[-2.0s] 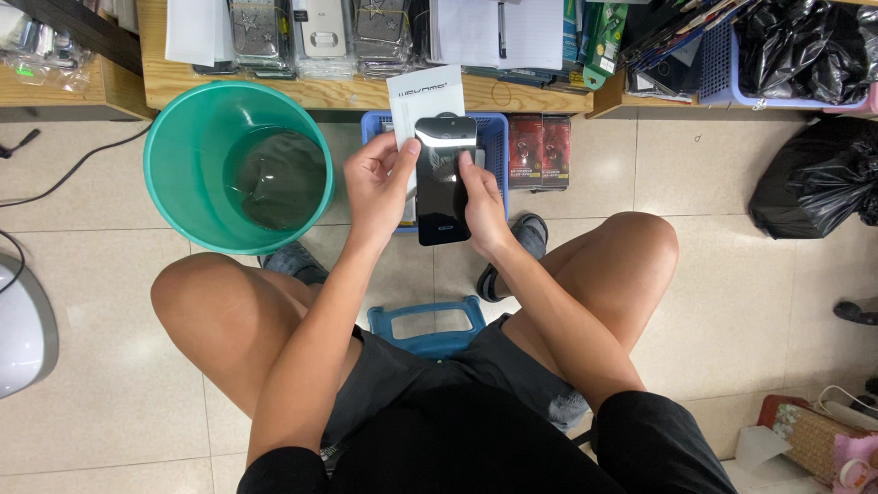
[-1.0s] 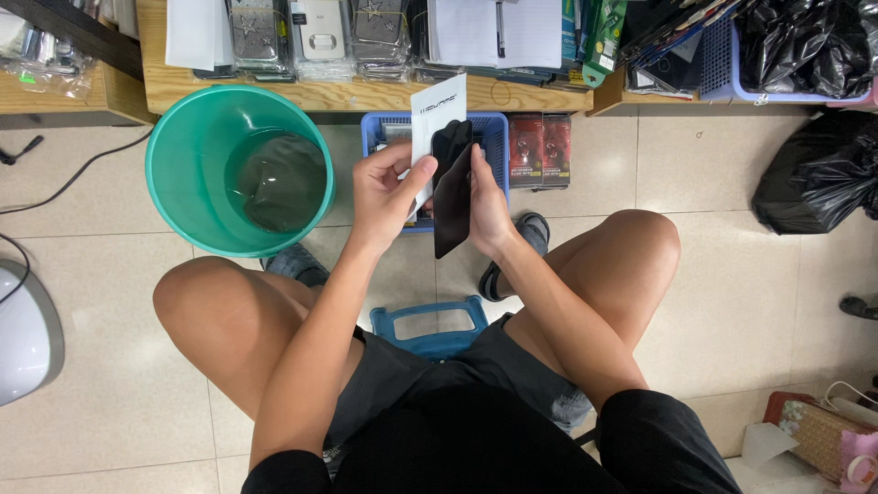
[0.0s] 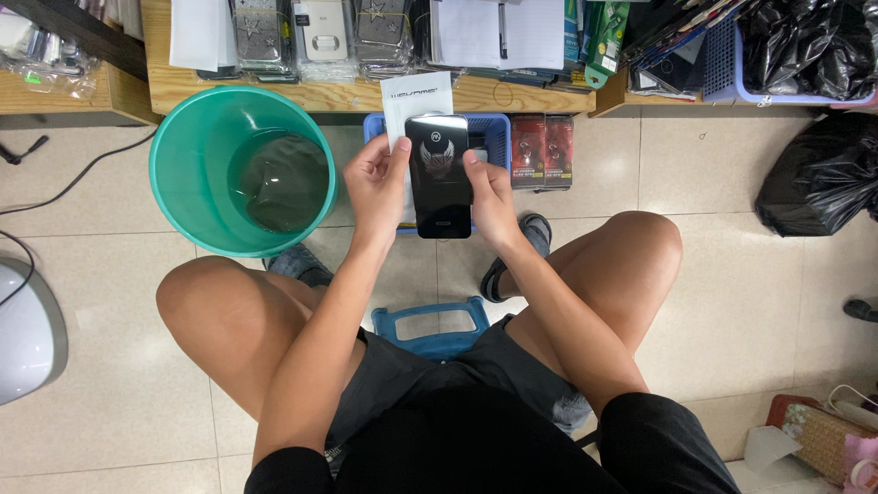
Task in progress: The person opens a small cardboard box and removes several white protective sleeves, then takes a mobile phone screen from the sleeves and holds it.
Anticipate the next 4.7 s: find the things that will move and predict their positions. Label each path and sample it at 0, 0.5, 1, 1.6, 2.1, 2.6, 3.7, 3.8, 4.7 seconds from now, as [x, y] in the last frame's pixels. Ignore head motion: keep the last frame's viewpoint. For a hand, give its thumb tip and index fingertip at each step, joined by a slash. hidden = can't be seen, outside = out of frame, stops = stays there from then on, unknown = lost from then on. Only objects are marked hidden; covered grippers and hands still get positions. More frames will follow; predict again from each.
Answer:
white protective sleeve: [414, 126] [428, 138] [434, 150] [437, 143] [408, 148] [408, 151] [419, 167] [424, 178] [461, 222]
black phone screen protector: [440, 176] [450, 174] [459, 168] [443, 143] [433, 155] [434, 155] [510, 134] [527, 128] [534, 130]
left hand: [407, 139]/[408, 131] [425, 146]/[430, 138] [431, 157]/[439, 144] [448, 163]/[444, 133] [407, 141]/[411, 146] [412, 140]/[413, 150] [403, 138]/[408, 138] [411, 141]/[417, 146] [474, 198]/[461, 214]
right hand: [472, 155]/[462, 188] [476, 156]/[482, 205] [487, 151]/[490, 201] [454, 168]/[446, 146] [458, 162]/[464, 140] [461, 162]/[465, 141] [511, 156]/[487, 109] [548, 145]/[499, 99] [582, 142]/[489, 129]

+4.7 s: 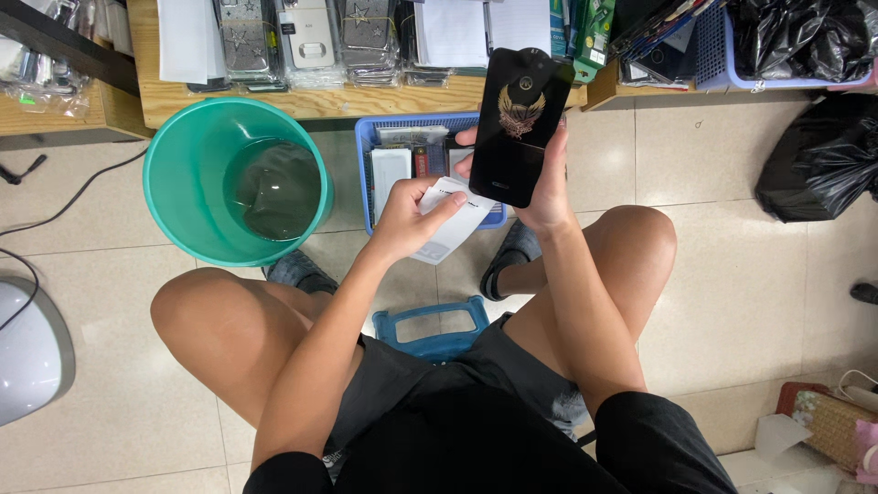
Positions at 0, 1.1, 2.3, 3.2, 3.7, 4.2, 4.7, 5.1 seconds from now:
white protective sleeve: [450, 222] [455, 232] [408, 224] [413, 216] [404, 209] [377, 163] [460, 176] [462, 171]
black phone screen protector: [519, 128] [490, 143] hidden hidden hidden hidden hidden hidden
left hand: [462, 198]/[449, 215] [471, 204]/[453, 222] [451, 172]/[437, 196] [441, 189]/[438, 149] [441, 182]/[433, 144] [359, 133]/[357, 121] [382, 143]/[372, 124] [379, 148]/[366, 128]
right hand: [567, 138]/[474, 129] [544, 149]/[450, 132] [439, 191]/[441, 167] [448, 184]/[447, 168] [441, 183]/[440, 169] [429, 184]/[431, 191] [483, 197]/[488, 189] [484, 199]/[488, 191]

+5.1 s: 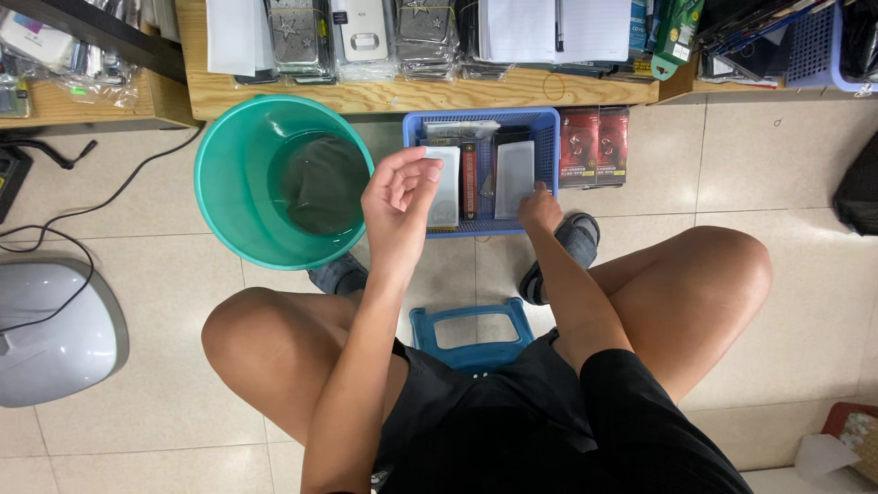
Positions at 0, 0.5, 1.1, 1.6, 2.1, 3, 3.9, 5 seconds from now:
white protective sleeve: [443, 188] [443, 188] [443, 188] [437, 183] [429, 177] [467, 185] [472, 194] [459, 187]
black phone screen protector: hidden hidden hidden hidden hidden hidden [524, 191] [629, 171]
left hand: [437, 171]/[424, 148] [443, 171]/[430, 147] [442, 177]/[435, 159] [455, 178]/[447, 163] [445, 151]/[408, 127] [510, 194]/[456, 136] [470, 220]/[488, 155] [487, 186]/[420, 132]
right hand: [528, 199]/[533, 190] [494, 185]/[498, 185] [461, 198]/[465, 197] [450, 203]/[456, 204] [454, 223]/[470, 225] [504, 234]/[506, 233] [535, 187]/[534, 191] [721, 160]/[613, 117]

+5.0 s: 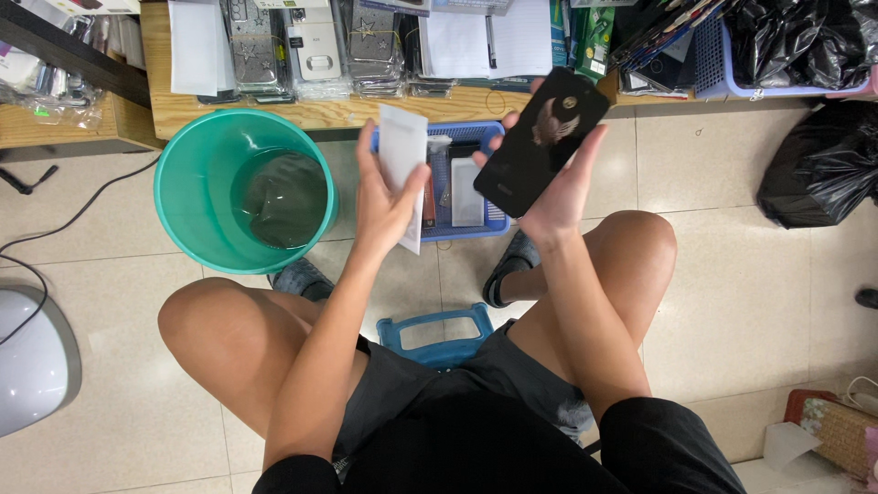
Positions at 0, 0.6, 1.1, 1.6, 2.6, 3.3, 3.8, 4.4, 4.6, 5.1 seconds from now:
white protective sleeve: [403, 172] [414, 139] [416, 145] [430, 159] [429, 155] [412, 152] [411, 149] [417, 152] [413, 149] [434, 164]
black phone screen protector: [540, 143] [454, 172] [449, 178] [460, 182] [451, 187] [444, 179] [444, 173] [444, 176] [449, 169] [441, 158]
left hand: [426, 166]/[367, 125] [403, 155]/[419, 141] [418, 164]/[418, 148] [431, 171]/[434, 161] [435, 170]/[435, 156] [413, 153]/[415, 137] [412, 154]/[413, 134] [414, 163]/[418, 138] [403, 157]/[383, 121] [427, 164]/[433, 151]
right hand: [609, 127]/[522, 97] [489, 145]/[424, 157] [473, 133]/[456, 141] [488, 139]/[477, 167] [471, 148]/[433, 155] [465, 155]/[456, 178] [477, 162]/[478, 206] [469, 162]/[475, 208] [483, 154]/[487, 198] [444, 170]/[440, 172]

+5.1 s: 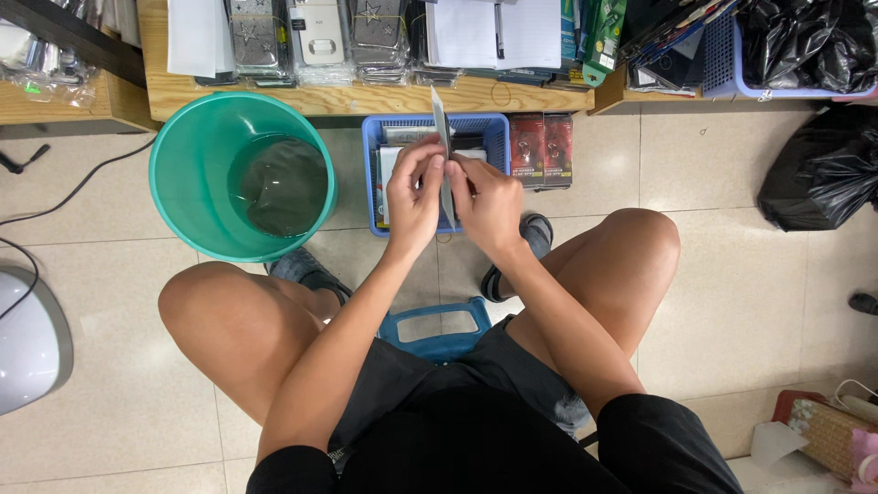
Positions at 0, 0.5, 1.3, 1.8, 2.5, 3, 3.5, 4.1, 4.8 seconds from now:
white protective sleeve: [442, 156] [426, 139] [412, 142] [409, 141] [403, 138] [405, 140] [415, 147] [406, 158] [407, 179]
black phone screen protector: [449, 151] [428, 158] [430, 158] [434, 156] [431, 156] [433, 154] [440, 156] [480, 169] [448, 224]
left hand: [434, 157]/[441, 143] [415, 148]/[405, 129] [413, 145]/[402, 109] [414, 148]/[403, 114] [401, 143]/[392, 115] [406, 141]/[396, 112] [423, 149]/[403, 121] [397, 141]/[373, 111] [386, 137]/[394, 133]
right hand: [452, 163]/[448, 165] [452, 162]/[465, 128] [453, 166]/[457, 146] [454, 163]/[456, 143] [452, 171]/[457, 152] [459, 162]/[464, 142] [418, 189]/[463, 133] [491, 198]/[453, 154] [457, 251]/[431, 227]

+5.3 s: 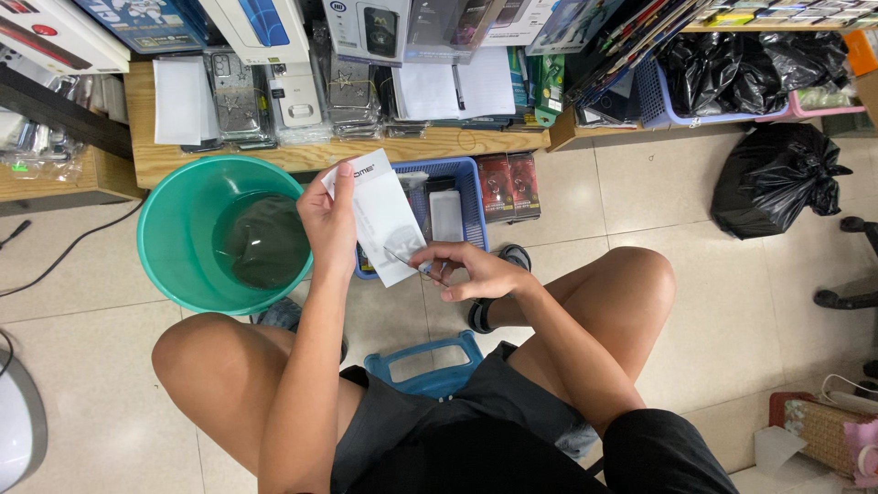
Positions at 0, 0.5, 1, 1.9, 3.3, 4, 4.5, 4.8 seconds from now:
white protective sleeve: [379, 217] [377, 215] [417, 239] [435, 256] [426, 254] [429, 229] [392, 207] [428, 186]
black phone screen protector: [418, 269] [450, 281] [523, 155] [480, 160] hidden hidden hidden hidden
left hand: [350, 170]/[358, 163] [351, 171]/[357, 172] [419, 203]/[421, 206] [444, 232]/[446, 237] [428, 215]/[427, 226] [434, 225]/[430, 210] [384, 195]/[376, 182] [347, 190]/[320, 170]
right hand: [444, 297]/[415, 266] [455, 296]/[421, 259] [561, 167]/[505, 141] [521, 157]/[449, 160] [445, 204]/[433, 208] [454, 192]/[454, 179] [423, 214]/[422, 202] [445, 204]/[446, 205]

